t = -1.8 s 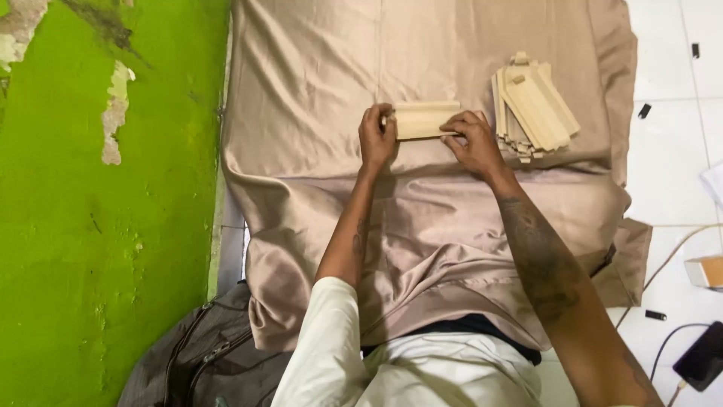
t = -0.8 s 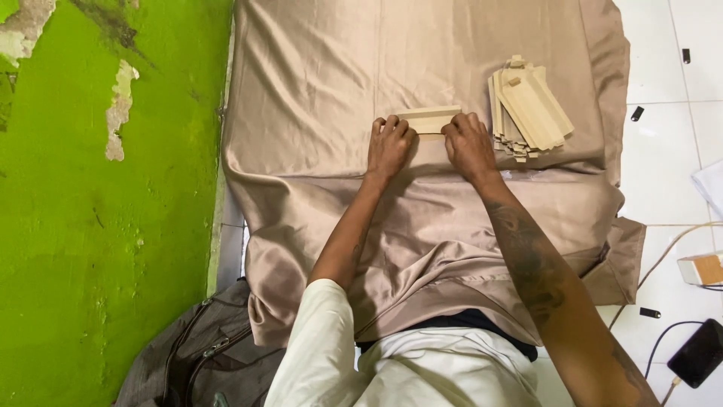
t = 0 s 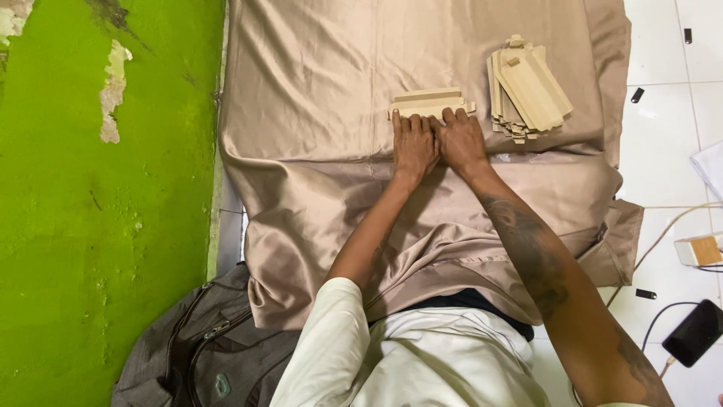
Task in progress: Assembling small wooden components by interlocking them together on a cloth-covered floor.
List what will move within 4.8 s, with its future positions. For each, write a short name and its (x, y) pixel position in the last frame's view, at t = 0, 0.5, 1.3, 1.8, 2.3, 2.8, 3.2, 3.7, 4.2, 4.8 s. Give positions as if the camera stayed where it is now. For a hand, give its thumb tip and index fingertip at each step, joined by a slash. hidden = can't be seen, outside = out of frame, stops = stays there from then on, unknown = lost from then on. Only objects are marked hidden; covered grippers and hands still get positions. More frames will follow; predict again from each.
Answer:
tan cardboard box blank with end tabs: (429, 105) (428, 116) (427, 125) (428, 130) (434, 127) (428, 127) stops
left hand: (439, 141)/(424, 124) (426, 127)/(420, 123) (433, 135)/(415, 119) (426, 136)/(417, 115) (430, 131)/(417, 115) (427, 130)/(422, 129) (411, 121)/(416, 123) (411, 120)/(416, 119) (412, 132)/(412, 129) (401, 127)/(411, 120)
right hand: (439, 135)/(432, 122) (439, 122)/(445, 110) (439, 122)/(436, 123) (432, 137)/(432, 131) (439, 132)/(438, 116) (449, 121)/(451, 122) (443, 123)/(443, 127) (452, 125)/(453, 126) (451, 141)/(451, 134) (442, 131)/(444, 124)

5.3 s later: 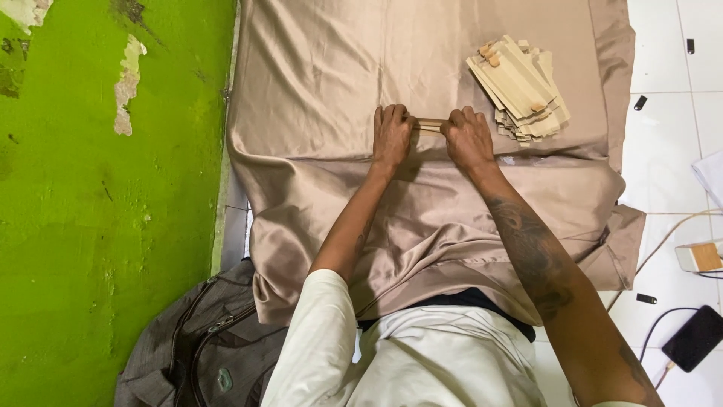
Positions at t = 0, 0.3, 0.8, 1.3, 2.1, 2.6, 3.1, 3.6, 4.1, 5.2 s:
left hand: (406, 129)/(413, 123) (408, 131)/(414, 129) (408, 129)/(410, 130) (412, 121)/(411, 118) (412, 126)/(407, 126) (425, 153)/(419, 140) (432, 156)/(430, 117) (414, 144)/(426, 117) (409, 140)/(414, 117) (412, 144)/(416, 127)
right hand: (446, 131)/(446, 135) (444, 136)/(447, 137) (447, 135)/(447, 136) (442, 125)/(442, 126) (432, 153)/(424, 133) (431, 138)/(430, 128) (439, 136)/(435, 129) (442, 140)/(426, 125) (432, 150)/(417, 139) (432, 152)/(425, 114)

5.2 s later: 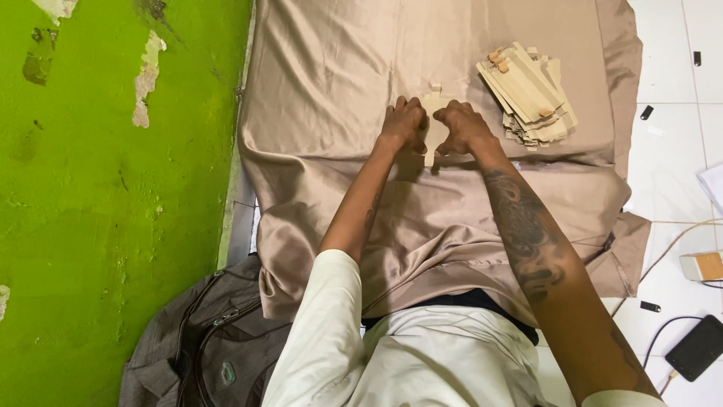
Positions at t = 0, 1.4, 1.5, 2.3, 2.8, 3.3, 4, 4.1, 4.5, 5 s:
tan cardboard box blank with end tabs: (434, 125) (435, 115) (434, 114) (432, 115) (430, 112) (429, 111) stops
left hand: (421, 147)/(425, 130) (424, 140)/(424, 97) (424, 142)/(423, 94) (420, 143)/(424, 110) stops
right hand: (440, 155)/(435, 117) (438, 144)/(435, 105) (436, 148)/(436, 102) (430, 155)/(425, 126) (432, 135)/(432, 130) (432, 129)/(428, 120) (433, 89)/(435, 72) (434, 86)/(435, 83) (430, 91)/(435, 70) (428, 95)/(427, 94)

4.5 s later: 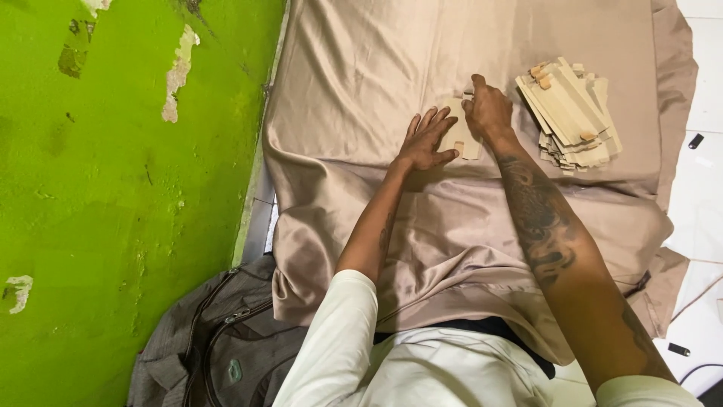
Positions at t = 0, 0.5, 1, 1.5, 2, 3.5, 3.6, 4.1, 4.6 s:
tan cardboard box blank with end tabs: (461, 128) (458, 128) (459, 128) (460, 124) (481, 126) (471, 134) stops
left hand: (459, 155)/(457, 119) (460, 154)/(458, 118) (459, 153)/(457, 117) (454, 150)/(459, 117) (455, 148)/(454, 128) (442, 139)/(443, 135) (439, 139)/(444, 134) (455, 150)/(454, 148) (455, 152)/(456, 147)
right hand: (467, 103)/(473, 82) (463, 107)/(462, 106) (465, 117)/(462, 114) (453, 162)/(458, 148) (500, 149)/(505, 151) (491, 146)/(487, 148) (490, 148)/(486, 152) (486, 153)/(483, 156) (485, 156)/(481, 157)

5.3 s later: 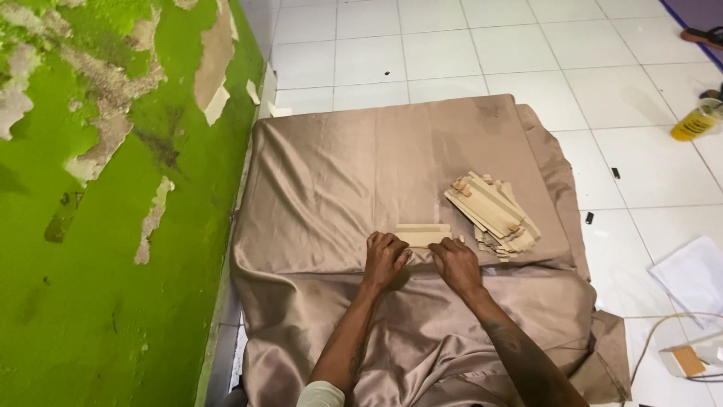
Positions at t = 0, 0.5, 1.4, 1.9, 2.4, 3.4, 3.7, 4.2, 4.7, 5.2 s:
left hand: (410, 252)/(407, 247) (408, 253)/(406, 243) (405, 247)/(402, 236) (397, 234)/(398, 234) (394, 235)/(393, 235) (404, 237)/(395, 235) (401, 235)/(397, 237) (406, 238)/(403, 238) (404, 239)/(409, 234) (415, 242)/(414, 238)
right hand: (434, 253)/(430, 250) (433, 252)/(430, 248) (428, 246)/(429, 235) (428, 241)/(430, 231) (429, 236)/(434, 235) (426, 245)/(431, 235) (428, 238)/(430, 236) (427, 239)/(430, 233) (438, 243)/(441, 229) (433, 241)/(434, 239)

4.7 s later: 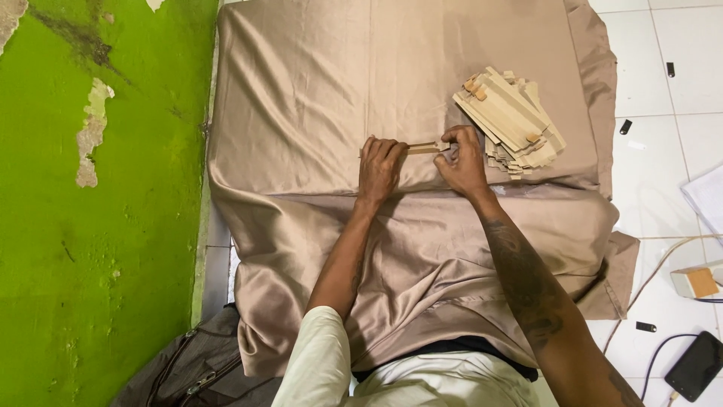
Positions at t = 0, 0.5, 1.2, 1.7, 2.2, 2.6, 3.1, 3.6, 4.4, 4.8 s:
tan cardboard box blank with end tabs: (409, 148) (406, 152) (397, 152) (391, 153) (386, 148) (397, 151) (411, 148) stops
left hand: (400, 153)/(406, 147) (413, 157)/(412, 153) (414, 158)/(413, 148) (415, 158)/(413, 147) (393, 150)/(383, 142) (394, 160)/(383, 128) (413, 158)/(412, 141) (413, 156)/(413, 145) stops
right hand: (439, 157)/(444, 141) (434, 155)/(435, 154) (426, 153)/(428, 134) (419, 154)/(427, 132) (406, 173)/(416, 151) (417, 164)/(403, 146) (439, 159)/(439, 149) (436, 152)/(436, 149) (437, 145)/(441, 129) (440, 149)/(446, 143)

